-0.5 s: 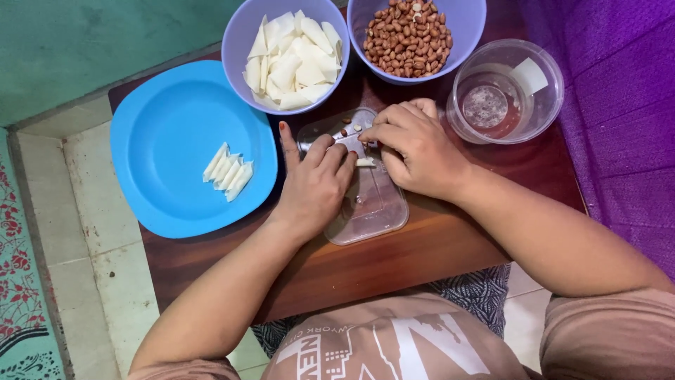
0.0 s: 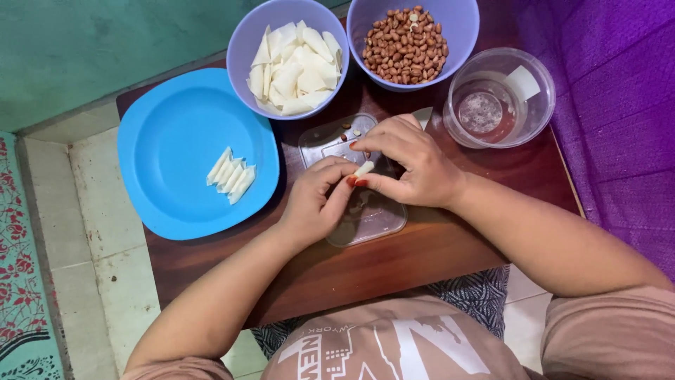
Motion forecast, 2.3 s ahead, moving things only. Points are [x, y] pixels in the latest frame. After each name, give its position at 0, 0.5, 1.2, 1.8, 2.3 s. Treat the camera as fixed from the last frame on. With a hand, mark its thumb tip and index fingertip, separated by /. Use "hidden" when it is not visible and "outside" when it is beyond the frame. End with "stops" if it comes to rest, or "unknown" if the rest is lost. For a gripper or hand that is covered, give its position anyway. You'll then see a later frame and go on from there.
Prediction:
left hand: [355, 179]/[366, 181] [361, 193]/[365, 184] [350, 182]/[362, 184] [352, 186]/[362, 189] [357, 178]/[358, 169]
right hand: [355, 180]/[353, 146] [359, 179]/[358, 166] [363, 181]/[355, 171] [357, 183]/[356, 175] [360, 180]/[356, 169]

